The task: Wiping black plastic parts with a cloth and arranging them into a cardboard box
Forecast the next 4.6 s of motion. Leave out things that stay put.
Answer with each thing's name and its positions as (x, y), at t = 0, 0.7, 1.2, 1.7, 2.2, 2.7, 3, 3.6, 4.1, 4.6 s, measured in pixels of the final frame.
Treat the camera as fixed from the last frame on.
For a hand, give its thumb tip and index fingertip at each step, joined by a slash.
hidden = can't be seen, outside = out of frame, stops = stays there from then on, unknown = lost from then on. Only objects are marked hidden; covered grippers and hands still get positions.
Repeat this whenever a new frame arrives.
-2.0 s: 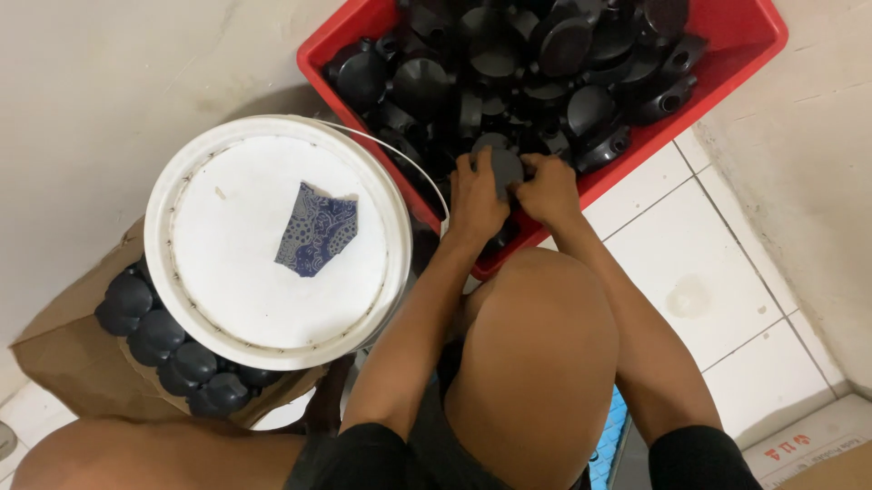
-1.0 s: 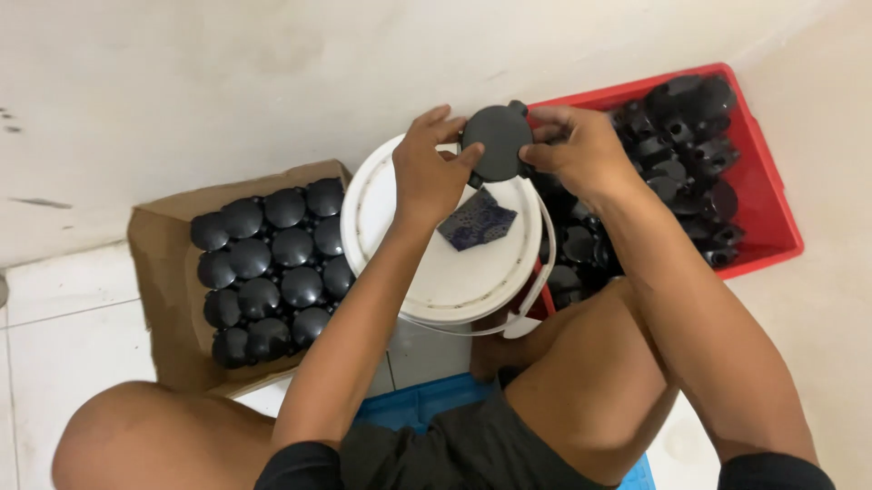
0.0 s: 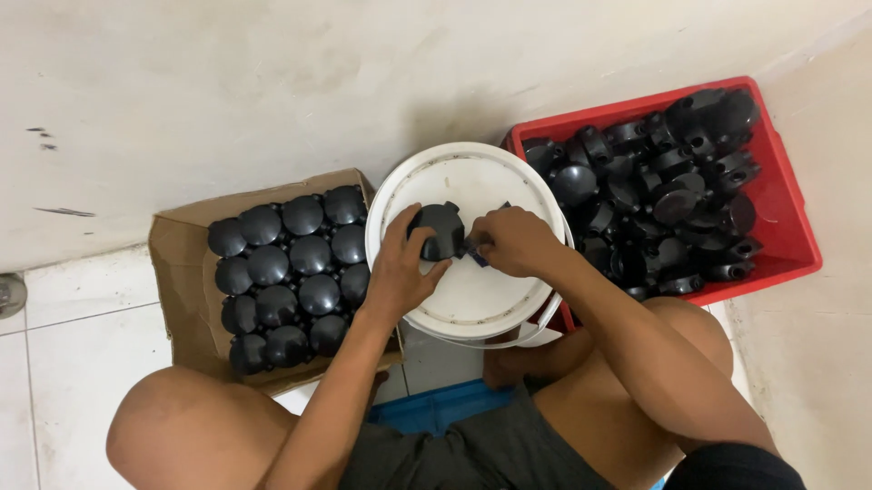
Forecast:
blue patterned cloth: (484, 242) (470, 194) (436, 223) (454, 228) (464, 235) (459, 242) (450, 218) (447, 218) (457, 225) (459, 239)
left hand: (447, 257)/(431, 236) (457, 265)/(424, 196) (448, 261)/(409, 194) (448, 263)/(411, 194) (438, 263)/(413, 194) (424, 265)/(416, 204) (434, 258)/(417, 208) (434, 256)/(414, 203) (442, 253)/(415, 196) (441, 254)/(415, 196)
right hand: (485, 248)/(476, 242) (485, 228)/(480, 215) (426, 252)/(428, 210) (434, 268)/(452, 221) (439, 287)/(451, 237) (435, 312)/(438, 257) (417, 265)/(421, 221) (421, 254)/(424, 210) (437, 254)/(456, 213) (430, 286)/(444, 243)

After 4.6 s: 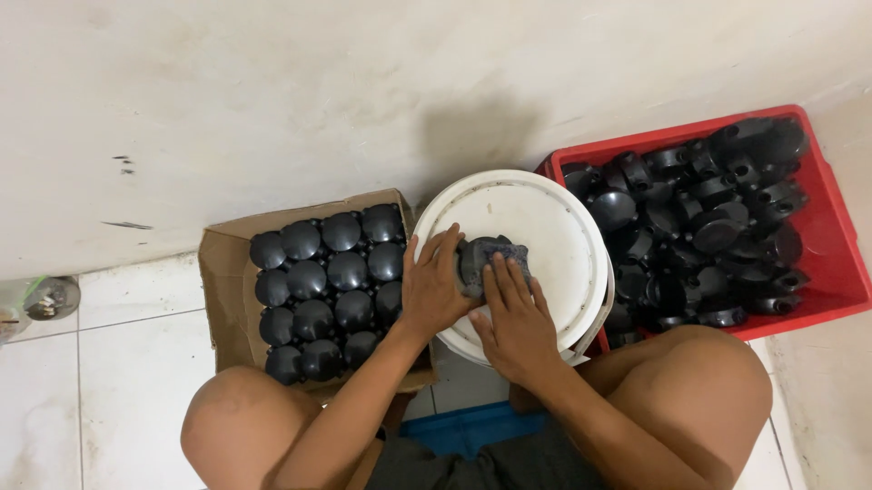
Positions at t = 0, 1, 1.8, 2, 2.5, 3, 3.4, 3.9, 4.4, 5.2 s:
blue patterned cloth: (496, 264) (484, 248) (490, 247) (502, 269) (495, 247) (485, 241) (491, 254) (496, 254) (501, 259) (508, 254)
right hand: (471, 313)/(485, 270) (455, 297)/(457, 257) (474, 280)/(492, 242) (462, 324)/(482, 277) (478, 281)/(499, 243) (478, 263)/(486, 230) (476, 292)/(491, 251) (482, 301)/(503, 259) (491, 290)/(513, 257) (498, 292)/(517, 256)

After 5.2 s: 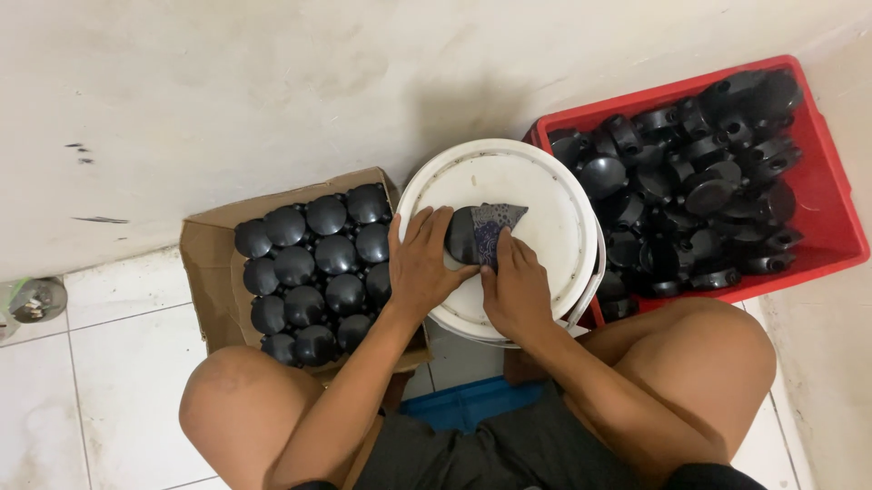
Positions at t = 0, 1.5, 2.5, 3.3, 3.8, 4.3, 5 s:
blue patterned cloth: (495, 229) (531, 227) (497, 264) (520, 248) (520, 247) (503, 212) (508, 226)
left hand: (481, 264)/(451, 208) (456, 262)/(467, 214) (474, 260)/(470, 223) (477, 261)/(474, 224) (476, 265)/(471, 221) (465, 267)/(476, 224) (462, 270)/(474, 225)
right hand: (486, 268)/(504, 230) (546, 223)/(543, 240) (489, 237)/(489, 255) (500, 284)/(499, 238) (512, 281)/(509, 243) (486, 235)/(489, 250) (492, 245)/(492, 261)

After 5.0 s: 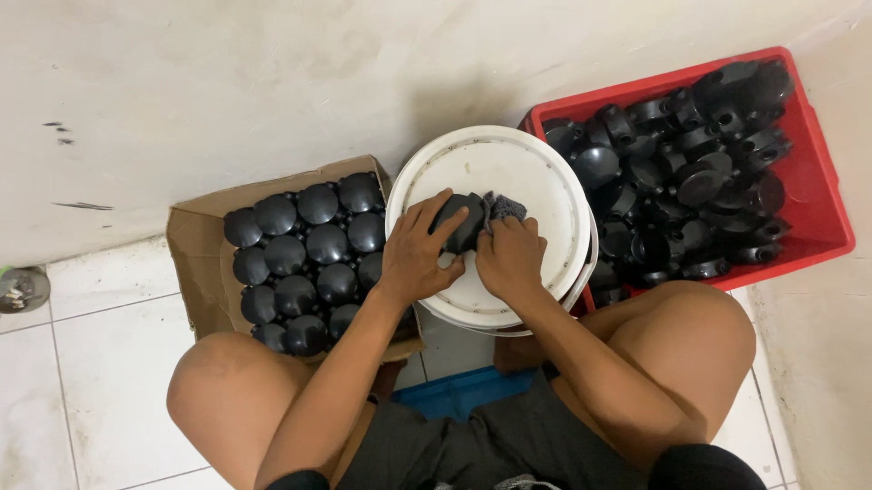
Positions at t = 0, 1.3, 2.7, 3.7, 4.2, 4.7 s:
blue patterned cloth: (503, 212) (494, 245) (493, 246) (495, 192) (475, 190) (490, 199)
left hand: (457, 256)/(468, 210) (465, 249)/(473, 213) (465, 239)/(469, 198) (474, 231)/(469, 194) stops
right hand: (486, 231)/(486, 248) (498, 272)/(489, 233) (479, 226)/(485, 233) (502, 226)/(493, 184) (491, 235)/(467, 198) (488, 234)/(479, 191)

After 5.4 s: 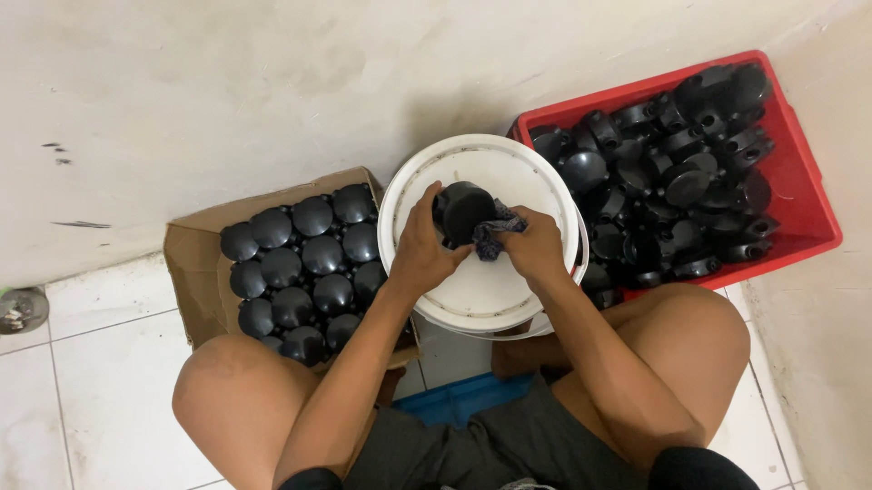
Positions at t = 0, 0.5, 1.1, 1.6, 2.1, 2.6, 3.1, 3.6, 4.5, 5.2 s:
round black plastic part: (463, 212) (465, 218) (459, 219) (465, 218) (467, 219) (472, 216) (469, 216) (461, 211) (484, 232) (485, 237)
blue patterned cloth: (497, 231) (485, 214) (464, 189) (482, 190) (476, 207) (478, 221) (486, 220) (487, 186) (505, 257) (515, 203)
left hand: (470, 248)/(436, 182) (479, 248)/(447, 186) (456, 242)/(442, 191) (459, 242)/(446, 190) (457, 240)/(442, 192) (458, 236)/(443, 191) (455, 239)/(442, 187) (459, 238)/(437, 186) (491, 268)/(466, 197) (489, 274)/(467, 202)
right hand: (498, 231)/(495, 218) (491, 228)/(489, 193) (451, 237)/(457, 196) (460, 238)/(470, 198) (446, 255)/(449, 214) (446, 270)/(448, 231) (454, 264)/(464, 224) (460, 219)/(470, 184) (514, 191)/(474, 214) (497, 199)/(503, 200)

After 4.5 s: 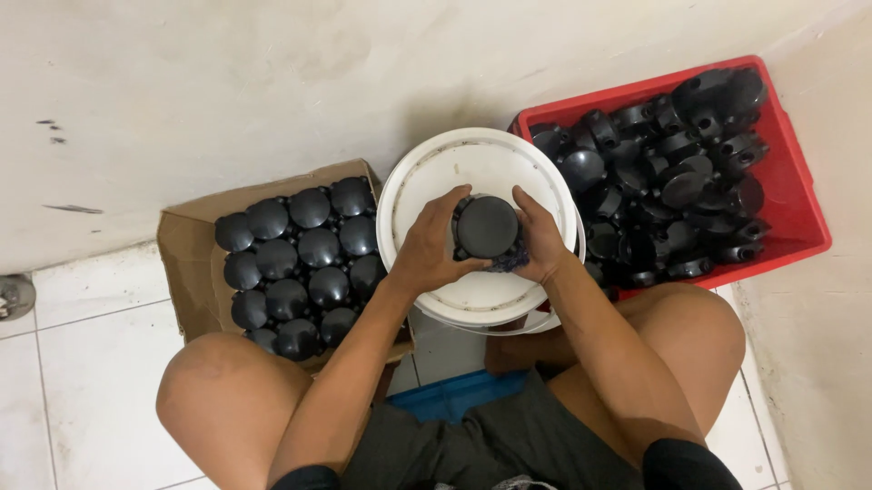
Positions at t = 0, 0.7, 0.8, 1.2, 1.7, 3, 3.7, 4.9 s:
round black plastic part: (486, 226) (487, 231) (486, 228) (477, 219) (460, 204) (342, 174) (209, 258) (223, 253)
blue patterned cloth: (505, 253) (517, 199) (519, 198) (525, 190) (522, 205) stops
left hand: (493, 261)/(469, 189) (490, 268)/(470, 195) (487, 266)/(469, 194) (486, 252)/(456, 185) (478, 228)/(431, 172) (318, 186)/(310, 161) (203, 271)/(193, 265) (215, 240)/(205, 243)
right hand: (517, 186)/(476, 208) (500, 193)/(505, 195) (503, 188)/(509, 190) (524, 194)/(522, 167) (473, 229)/(476, 200) (378, 186)/(375, 166) (227, 264)/(236, 241) (213, 248)/(221, 235)

